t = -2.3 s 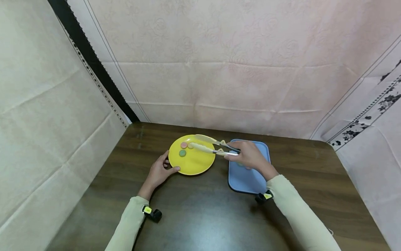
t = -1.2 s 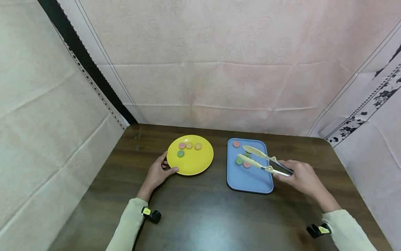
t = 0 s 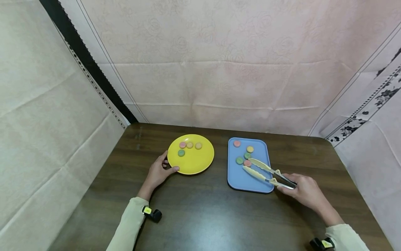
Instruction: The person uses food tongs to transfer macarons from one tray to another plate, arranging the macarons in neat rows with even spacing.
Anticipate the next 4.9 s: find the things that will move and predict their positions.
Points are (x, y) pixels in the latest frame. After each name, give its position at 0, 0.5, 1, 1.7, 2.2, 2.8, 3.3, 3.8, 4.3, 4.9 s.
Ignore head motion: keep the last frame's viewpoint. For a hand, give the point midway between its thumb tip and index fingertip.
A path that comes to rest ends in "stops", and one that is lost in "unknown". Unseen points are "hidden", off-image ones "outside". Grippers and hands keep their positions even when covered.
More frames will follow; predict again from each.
cream-tipped food tongs: (270, 175) (271, 175) (270, 172) (248, 160) (232, 152) (212, 150) (209, 153) (209, 154) (224, 152) (259, 154)
pink macaron: (247, 163) (247, 163) (246, 160) (225, 149) (209, 144) (191, 145) (189, 149) (190, 152) stops
right hand: (278, 181) (279, 181) (279, 179) (256, 166) (239, 157) (220, 154) (216, 156) (216, 157) (232, 156) (268, 161)

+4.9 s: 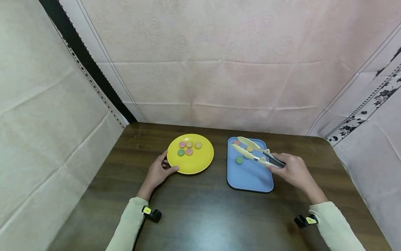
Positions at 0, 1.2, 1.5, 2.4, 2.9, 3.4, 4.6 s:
cream-tipped food tongs: (259, 154) (262, 171) (262, 171) (262, 171) (263, 166) (259, 157) (226, 149)
green macaron: (239, 160) (239, 160) (239, 160) (239, 159) (241, 154) (235, 145) (204, 142)
right hand: (268, 161) (270, 177) (270, 177) (270, 177) (271, 173) (267, 164) (234, 153)

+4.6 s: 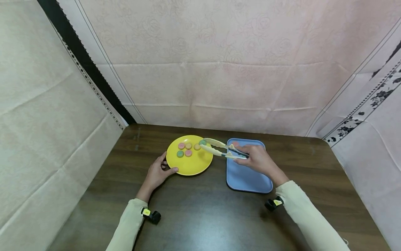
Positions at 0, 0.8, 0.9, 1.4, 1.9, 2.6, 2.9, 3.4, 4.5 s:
cream-tipped food tongs: (225, 150) (217, 156) (217, 156) (217, 156) (228, 154) (258, 151) (263, 155) (270, 162) hidden
green macaron: (203, 143) (198, 149) (198, 150) (196, 152) stops
right hand: (233, 153) (224, 159) (224, 159) (224, 159) (235, 158) (265, 157) (272, 161) (278, 169) unknown

